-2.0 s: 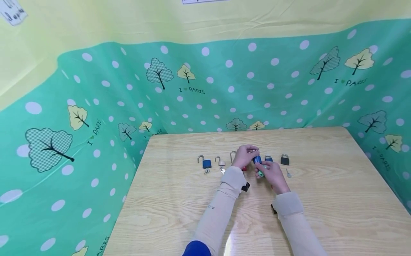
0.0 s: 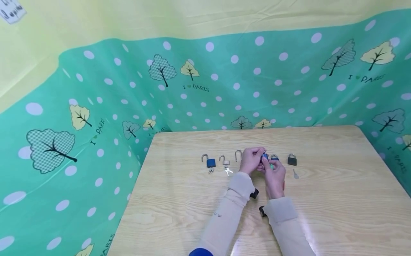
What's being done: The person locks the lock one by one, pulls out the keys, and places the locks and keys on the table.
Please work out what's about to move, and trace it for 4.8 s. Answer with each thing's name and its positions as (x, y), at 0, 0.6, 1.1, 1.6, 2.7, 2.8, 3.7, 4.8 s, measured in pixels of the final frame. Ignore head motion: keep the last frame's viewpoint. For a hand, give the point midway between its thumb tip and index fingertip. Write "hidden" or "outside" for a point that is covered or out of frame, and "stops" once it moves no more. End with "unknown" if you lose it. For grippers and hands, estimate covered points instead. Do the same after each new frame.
key with green tag: (272, 166) (273, 166) (267, 166) (265, 170) (272, 177) (272, 176) (267, 177) (266, 178)
left hand: (264, 150) (266, 148) (263, 151) (262, 150) (256, 148) (257, 149) (259, 155) (261, 159)
right hand: (263, 160) (265, 159) (266, 160) (267, 163) (269, 168) (269, 168) (266, 175) (266, 175)

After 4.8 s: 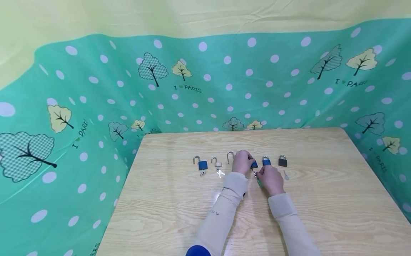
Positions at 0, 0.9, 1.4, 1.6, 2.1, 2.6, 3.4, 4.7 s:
key with green tag: (258, 179) (257, 182) (256, 188) hidden hidden hidden hidden hidden
silver key on ring: (239, 176) (239, 176) (239, 176) (239, 176) hidden hidden hidden (247, 171)
left hand: (253, 161) (246, 156) (236, 155) (234, 155) (236, 161) (237, 161) (237, 154) (238, 152)
right hand: (258, 177) (255, 174) (248, 170) (244, 167) (238, 168) (238, 169) (243, 165) (242, 165)

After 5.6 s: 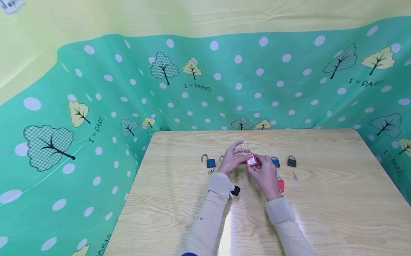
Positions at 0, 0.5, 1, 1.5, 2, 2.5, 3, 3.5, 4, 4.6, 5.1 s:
red padlock: (252, 160) (252, 160) (251, 158) (248, 156) (248, 157) (248, 155) (241, 148) (240, 149) (243, 157) (244, 163) (246, 163)
left hand: (247, 149) (248, 151) (246, 150) (244, 147) (245, 148) (244, 147) (235, 140) (233, 142) (239, 149) (243, 154) (243, 155)
right hand: (249, 162) (251, 161) (250, 161) (248, 164) (249, 166) (249, 165) (254, 169) (254, 169) (254, 171) (252, 176) (249, 178)

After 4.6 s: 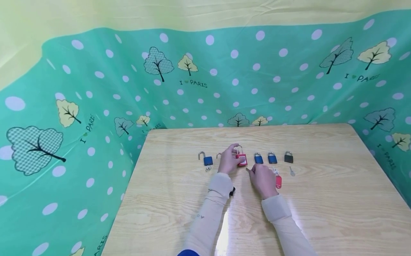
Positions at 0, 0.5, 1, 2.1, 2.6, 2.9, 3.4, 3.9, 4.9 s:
left hand: (240, 152) (240, 152) (242, 154) (243, 155) (239, 151) (232, 149) (224, 151) (222, 156) (223, 156)
right hand: (249, 173) (247, 176) (246, 175) (245, 174) (247, 171) (248, 168) (237, 164) (224, 168) (223, 165)

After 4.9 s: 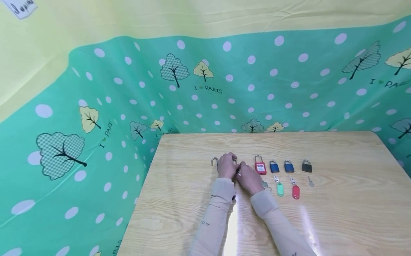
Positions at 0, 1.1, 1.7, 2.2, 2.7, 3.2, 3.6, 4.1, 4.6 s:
small silver padlock: (236, 164) (238, 167) (239, 167) (240, 166) (239, 162) (242, 162) (242, 165) (243, 164) (247, 163)
left hand: (237, 162) (238, 165) (238, 166) (239, 169) (239, 161) (240, 157) (239, 157) (241, 157) (244, 156)

